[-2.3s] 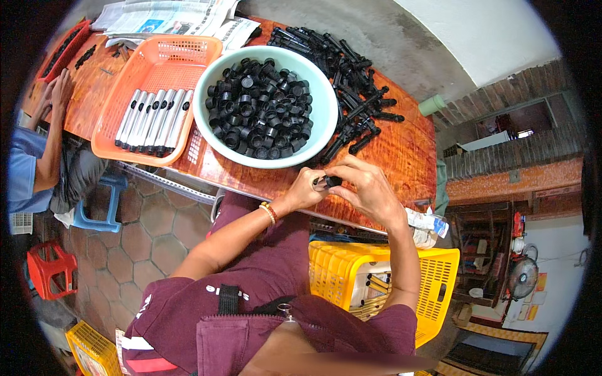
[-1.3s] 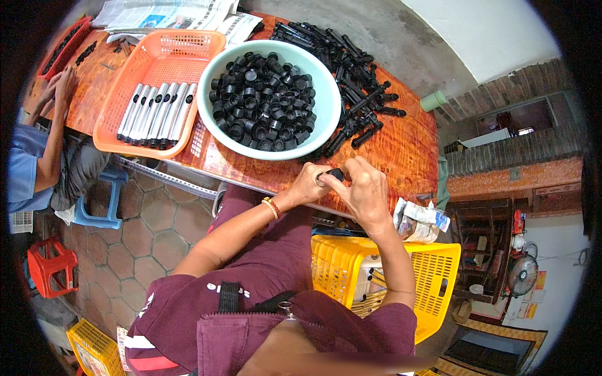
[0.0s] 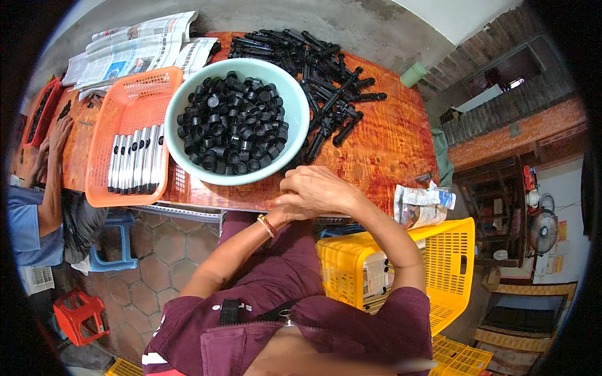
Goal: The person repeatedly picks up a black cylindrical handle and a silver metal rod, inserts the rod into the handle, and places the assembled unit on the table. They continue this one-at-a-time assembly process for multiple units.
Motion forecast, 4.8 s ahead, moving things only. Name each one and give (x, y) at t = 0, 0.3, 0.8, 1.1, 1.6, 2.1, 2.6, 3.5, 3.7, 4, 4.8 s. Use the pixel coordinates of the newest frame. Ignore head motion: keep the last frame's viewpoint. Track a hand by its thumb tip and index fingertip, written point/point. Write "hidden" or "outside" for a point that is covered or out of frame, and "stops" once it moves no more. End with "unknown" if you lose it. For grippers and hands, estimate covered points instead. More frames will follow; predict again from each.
silver metal tube: hidden hidden hidden (309, 197) (116, 131) (119, 160) hidden hidden hidden hidden hidden
black plastic end cap: hidden hidden hidden (321, 187) (113, 111) hidden hidden hidden hidden hidden hidden
left hand: (321, 203)/(322, 193) (330, 204)/(331, 193) (339, 203)/(341, 190) (317, 206)/(311, 192) (126, 140)/(121, 144) (121, 152)/(114, 143) (314, 210)/(312, 201) (309, 193)/(308, 189) (308, 193)/(306, 189) stops
right hand: (281, 202)/(293, 193) (288, 185)/(296, 177) (292, 179)/(304, 177) (329, 157)/(319, 151) (332, 198)/(332, 188) (325, 207)/(325, 198) outside (429, 219)/(432, 196) (433, 255)/(435, 250) (384, 278)/(384, 278) (383, 239)/(394, 238)

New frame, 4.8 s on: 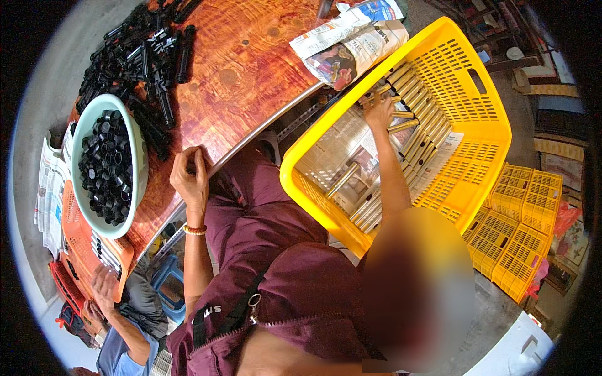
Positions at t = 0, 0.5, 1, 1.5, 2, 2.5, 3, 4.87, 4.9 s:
silver metal tube: hidden hidden hidden (390, 152) (409, 137) (245, 110) (201, 108) (207, 102) (207, 101)
black plastic cylindrical insert: (185, 54) (185, 54) (185, 54) (185, 54) (185, 54) (185, 54) (185, 54) (215, 87) (215, 87)
bunch of loose metal tubes: (402, 119) (395, 115) (373, 147) (365, 157) stops
left hand: (197, 150)/(196, 149) (196, 152)/(196, 152) (201, 152)/(199, 151) (201, 153)/(199, 151) (201, 153)/(200, 149) outside outside outside outside
right hand: (361, 101)/(374, 91) (363, 109)/(377, 100) (355, 167)/(361, 150) (382, 162)/(392, 158) (415, 140)/(410, 139) (270, 132)/(260, 112) (225, 105)/(212, 93) (230, 98)/(216, 78) (230, 99)/(217, 80)

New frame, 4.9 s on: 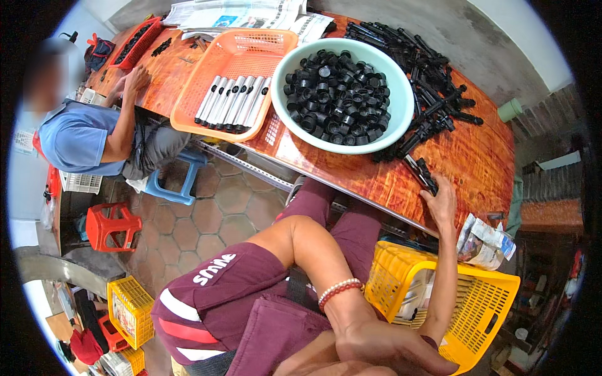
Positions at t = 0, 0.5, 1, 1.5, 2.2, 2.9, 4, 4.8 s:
silver metal tube: (417, 173) (431, 187) (387, 184) (400, 154) (407, 160) (406, 176) (409, 180) (391, 163)
black plastic cylindrical insert: (428, 175) (447, 194) (417, 196) (408, 235) (398, 235) (394, 242) (397, 228) (391, 226)
left hand: (446, 365)/outside (425, 243)/(446, 294) (393, 187)/(397, 184) (397, 141)/(413, 152) (413, 154)/(417, 160) (411, 170)/(416, 175) (411, 177)/(418, 182) (388, 135)/(397, 162)
right hand: (425, 192)/(434, 175) (428, 209)/(433, 203) (406, 202)/(407, 192) (414, 226)/(401, 220) (405, 220)/(392, 217) (404, 221)/(389, 218) (397, 226)/(385, 231) (379, 229)/(387, 225)

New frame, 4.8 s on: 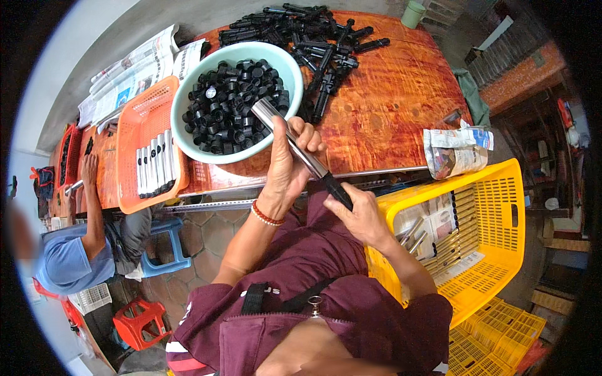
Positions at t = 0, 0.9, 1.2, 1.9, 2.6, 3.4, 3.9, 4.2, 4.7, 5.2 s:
silver metal tube: (290, 138) (226, 133) (236, 131) (292, 144) (276, 146) (312, 126) (329, 137) stops
black plastic cylindrical insert: (338, 191) (302, 155) (312, 159) (329, 180) (321, 172) hidden hidden hidden hidden hidden
black plastic end cap: hidden hidden hidden hidden hidden hidden hidden hidden (263, 92) (331, 126)
left hand: (269, 117)/(296, 133) (216, 106)/(216, 134) (224, 101)/(224, 130) (307, 124)/(301, 149) (279, 120)/(273, 144) (332, 123)/(320, 139) (338, 136)/(329, 143) (341, 141)/(335, 140) (337, 141)/(329, 141) (342, 138)/(339, 136)
right hand: (327, 201)/(335, 192) (359, 171)/(366, 132) (406, 179)/(388, 106) (329, 148)/(321, 110) (314, 183)/(324, 169) (358, 157)/(364, 147) (328, 94)/(333, 93) (273, 107)/(261, 98) (263, 100)/(261, 90) (330, 132)/(326, 121)

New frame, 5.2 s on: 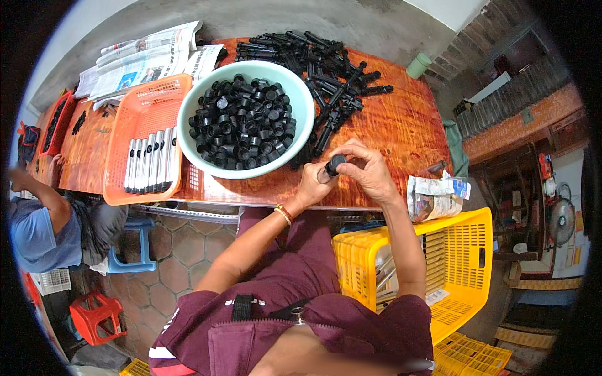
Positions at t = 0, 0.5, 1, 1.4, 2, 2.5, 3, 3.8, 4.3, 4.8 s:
silver metal tube: (326, 173) (323, 174) (320, 175) (321, 176) hidden hidden hidden hidden (245, 185) (138, 153)
black plastic end cap: (337, 164) (331, 168) (328, 168) (330, 168) hidden hidden hidden hidden (239, 151) hidden
left hand: (338, 174)/(335, 171) (340, 175)/(333, 174) (339, 176)/(327, 177) (338, 177)/(331, 178) (337, 193)/(333, 190) (337, 199)/(335, 194) (332, 193)/(331, 184) (349, 195)/(349, 183) (252, 193)/(248, 180) (147, 149)/(141, 156)
right hand: (335, 168)/(333, 158) (334, 176)/(333, 153) (333, 177)/(330, 160) (329, 174)/(343, 168) (285, 187)/(303, 178) (294, 185)/(305, 171) (295, 193)/(306, 182) (304, 169)/(315, 166) (338, 195)/(343, 186) (337, 194)/(341, 183)

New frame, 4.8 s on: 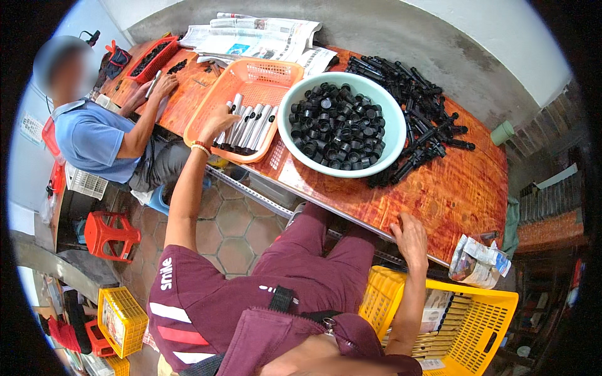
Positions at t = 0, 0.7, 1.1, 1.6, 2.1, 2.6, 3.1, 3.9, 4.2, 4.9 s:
silver metal tube: hidden hidden (409, 327) (392, 325) (470, 306) (365, 222) (354, 227) (375, 200) (400, 205) (395, 209)
black plastic end cap: hidden hidden hidden hidden hidden hidden (353, 147) (404, 177) (418, 198) (406, 206)
left hand: (240, 115)/(231, 119) (318, 157)/(321, 151) (381, 228)/(382, 223) (383, 215)/(383, 212) (385, 219)/(383, 217) (377, 215)/(380, 221) (369, 222)/(361, 229) (388, 213)/(374, 217) (410, 212)/(398, 215) (407, 217)/(401, 218)
right hand: (396, 225)/(403, 218) (394, 227)/(401, 219) (469, 306)/(468, 304) (392, 319)/(399, 325) (474, 303)/(477, 301) (375, 234)/(381, 220) (356, 153)/(351, 140) (410, 175)/(402, 169) (421, 195)/(415, 189) (412, 201)/(411, 192)

